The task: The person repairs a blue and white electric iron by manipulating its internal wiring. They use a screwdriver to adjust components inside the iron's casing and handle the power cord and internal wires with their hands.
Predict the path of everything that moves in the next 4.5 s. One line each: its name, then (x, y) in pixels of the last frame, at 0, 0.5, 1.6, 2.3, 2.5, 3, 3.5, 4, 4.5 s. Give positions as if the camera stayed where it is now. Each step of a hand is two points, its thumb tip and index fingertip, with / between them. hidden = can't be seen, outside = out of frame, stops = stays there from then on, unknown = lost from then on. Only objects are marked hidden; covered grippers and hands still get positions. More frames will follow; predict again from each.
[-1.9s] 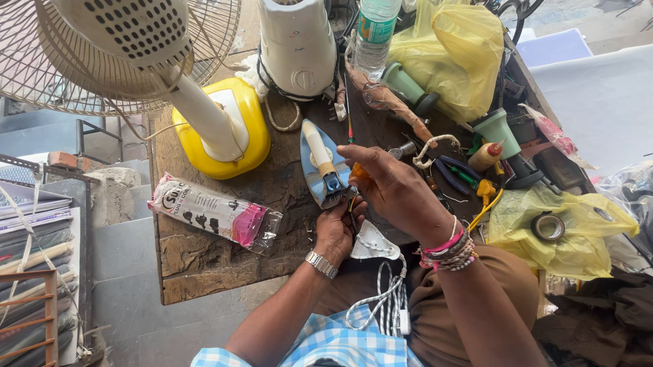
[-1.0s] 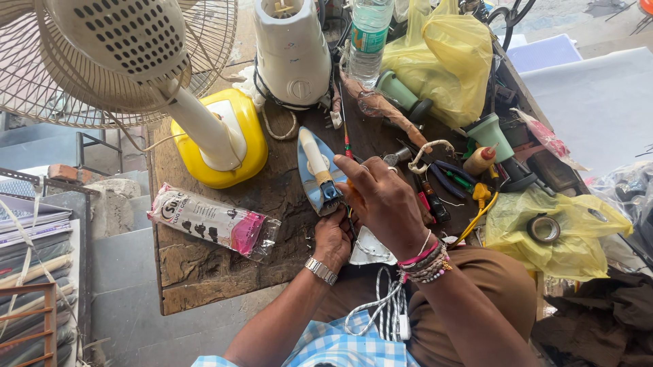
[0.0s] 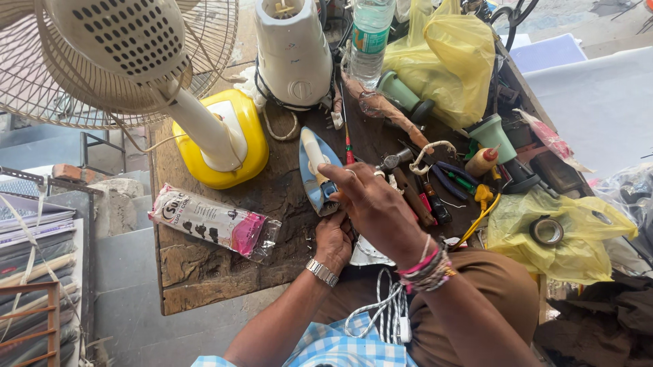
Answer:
right hand: (338, 194)/(323, 165) (337, 196)/(334, 160) (350, 193)/(339, 173) (345, 188)/(333, 158) (331, 190)/(330, 152) (335, 187)/(341, 152) (344, 187)/(332, 158) (338, 194)/(323, 165) (341, 183)/(340, 147)

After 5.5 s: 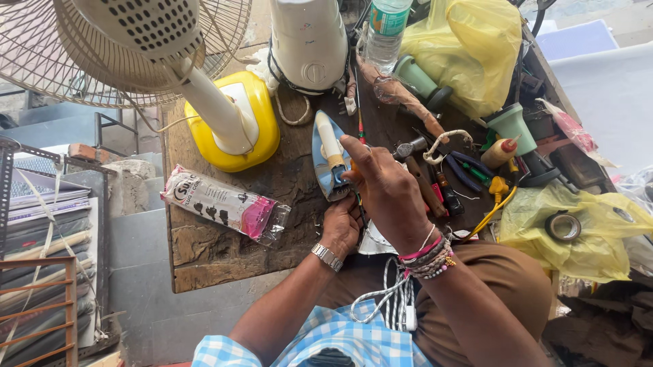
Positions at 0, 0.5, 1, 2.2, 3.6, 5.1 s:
orange-handled screwdriver: (357, 171) (365, 167) (357, 175) (359, 171) (421, 162) (431, 159)
left hand: (351, 192)/(355, 190) (351, 193)/(356, 189) (350, 194)/(355, 190) (352, 193)/(354, 193) (350, 195)/(360, 192) (339, 176)/(337, 149)
right hand: (350, 173)/(349, 137) (357, 164)/(360, 134) (361, 178)/(344, 153) (358, 176)/(354, 149) (403, 163)/(433, 131) (420, 158)/(459, 125)

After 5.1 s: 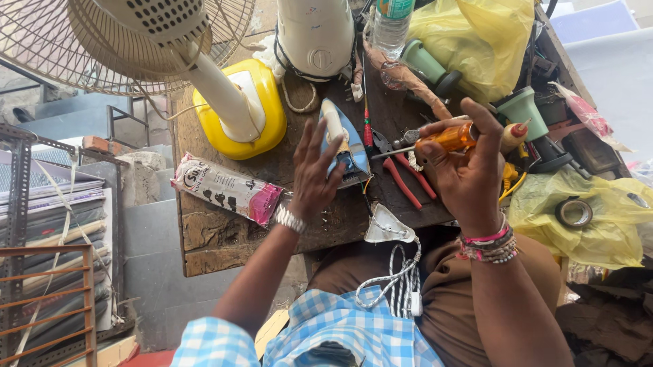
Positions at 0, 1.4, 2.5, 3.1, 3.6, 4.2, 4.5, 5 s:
orange-handled screwdriver: (434, 143) (387, 155) hidden hidden hidden (429, 136) (435, 122) (386, 138)
blue and white electric iron: (343, 144) (340, 140) (334, 123) (336, 121) (327, 147) (343, 157) (348, 144) (348, 144)
left hand: (343, 163)/(342, 136) (352, 152)/(354, 152) (365, 154)/(362, 146) (360, 152)/(358, 151) (350, 151)/(346, 151) (343, 150)/(351, 132) (333, 168)/(320, 147) (330, 203)/(329, 194)
right hand: (423, 143)/(462, 107) (375, 167)/(386, 132) (347, 146)/(345, 167) (373, 129)/(364, 151) (369, 161)/(385, 155) (435, 155)/(436, 138) (438, 154)/(438, 136) (444, 158)/(436, 144)

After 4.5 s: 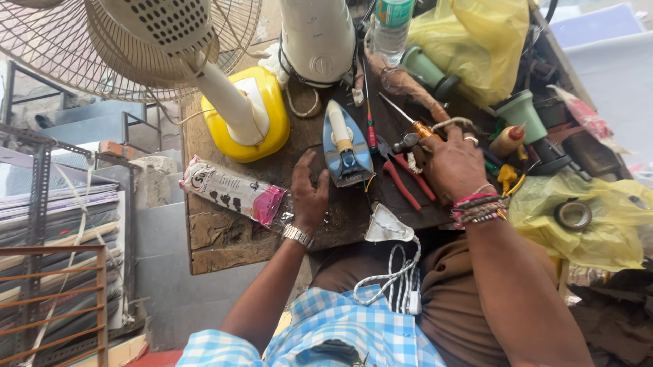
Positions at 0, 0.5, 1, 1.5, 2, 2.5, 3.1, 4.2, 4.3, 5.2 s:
orange-handled screwdriver: (416, 126) (371, 142) stops
braided power cord with white cover: (400, 257) (400, 257) (400, 257) (400, 257) (386, 261) stops
left hand: (326, 172)/(313, 153) (324, 207)/(323, 199) (329, 211)/(329, 206) (349, 181)/(351, 178) (364, 197)/(352, 194) (358, 188)/(356, 190) (347, 197)/(343, 194) (350, 197)/(352, 189) stops
right hand: (425, 158)/(425, 141) (429, 161)/(422, 149) (398, 167)/(391, 158) (359, 187)/(351, 174) (379, 168)/(380, 158) (378, 167)/(380, 158) (370, 188)/(371, 184) (362, 212)/(364, 204) (362, 211)/(363, 206) (355, 200)/(353, 196)

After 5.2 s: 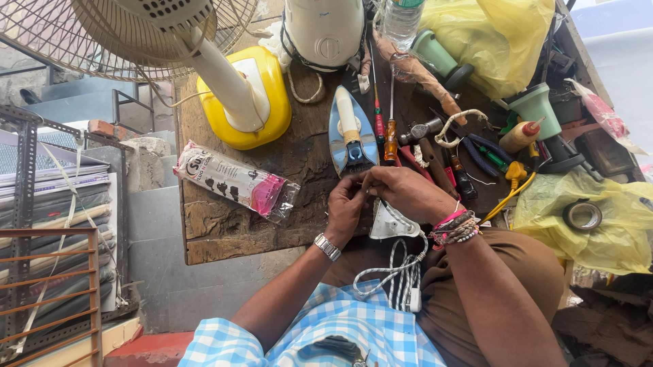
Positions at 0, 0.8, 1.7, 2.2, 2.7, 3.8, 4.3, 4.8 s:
left hand: (369, 185)/(369, 177) (365, 184)/(366, 178) (367, 187)/(368, 181) (347, 180)/(342, 171) (355, 176)/(339, 141) (358, 176)/(359, 167) (357, 179)/(362, 163) (359, 179)/(362, 162)
right hand: (371, 191)/(368, 186) (368, 183)/(369, 178) (368, 180)/(377, 173) (377, 182)/(378, 176) (380, 171)/(378, 169) (376, 174)/(376, 163) stops

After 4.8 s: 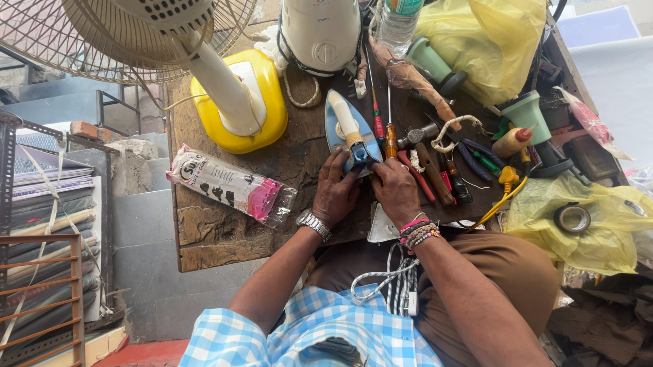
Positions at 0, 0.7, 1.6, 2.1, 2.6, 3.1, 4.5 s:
orange-handled screwdriver: (391, 133) (391, 133) (391, 133) (391, 133) (391, 133) (397, 132) (403, 162)
right hand: (374, 177)/(373, 167) (372, 176)/(373, 167) (377, 179)/(371, 173) (373, 178)/(370, 175) (406, 146)/(409, 141) (391, 159)/(408, 140) (395, 167)/(420, 136)

